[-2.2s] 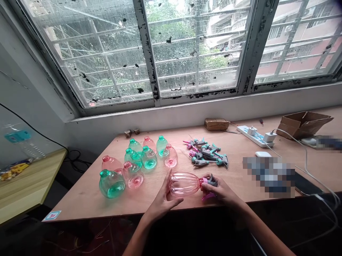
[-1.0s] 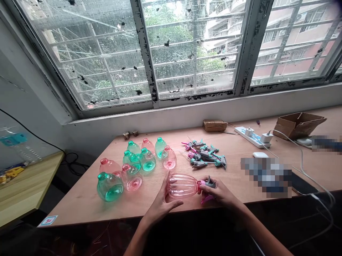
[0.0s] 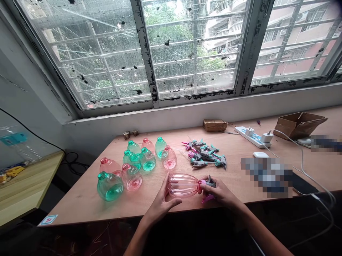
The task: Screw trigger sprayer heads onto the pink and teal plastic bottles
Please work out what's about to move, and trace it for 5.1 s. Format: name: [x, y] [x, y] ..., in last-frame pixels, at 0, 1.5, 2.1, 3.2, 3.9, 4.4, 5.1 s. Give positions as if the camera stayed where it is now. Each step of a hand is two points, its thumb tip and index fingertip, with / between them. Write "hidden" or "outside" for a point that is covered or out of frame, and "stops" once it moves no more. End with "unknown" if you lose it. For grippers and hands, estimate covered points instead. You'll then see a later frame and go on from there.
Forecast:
pink plastic bottle: [184, 186] [185, 184] [184, 184] [184, 198] [209, 154] [214, 143] [219, 132]
pink and grey trigger sprayer head: [208, 187] [209, 187] [208, 187] [213, 197] [231, 145] [228, 132] [224, 120]
left hand: [180, 199]/[169, 171] [180, 198]/[171, 172] [180, 198]/[172, 172] [172, 196]/[170, 187] [183, 189]/[177, 176] [184, 191]/[181, 180] [175, 177]/[170, 165]
right hand: [200, 185]/[201, 186] [201, 184]/[201, 183] [202, 183]/[200, 181] [201, 190]/[201, 195] [209, 153]/[210, 147] unknown

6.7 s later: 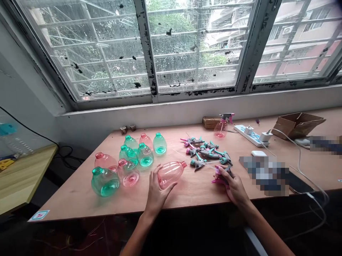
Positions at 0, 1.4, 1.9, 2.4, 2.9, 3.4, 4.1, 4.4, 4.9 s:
pink plastic bottle: [170, 174] [181, 179] stops
pink and grey trigger sprayer head: [223, 176] [207, 181] stops
left hand: [175, 181]/[163, 166] [181, 190]/[168, 164] [181, 193]/[169, 165] [181, 193]/[170, 166] [181, 192]/[169, 165] [181, 192]/[168, 165] [181, 195]/[167, 166] stops
right hand: [220, 168]/[217, 167] [199, 181]/[197, 177] [199, 182]/[198, 177] [199, 181]/[199, 176] [199, 181]/[198, 176] [199, 179]/[199, 175] stops

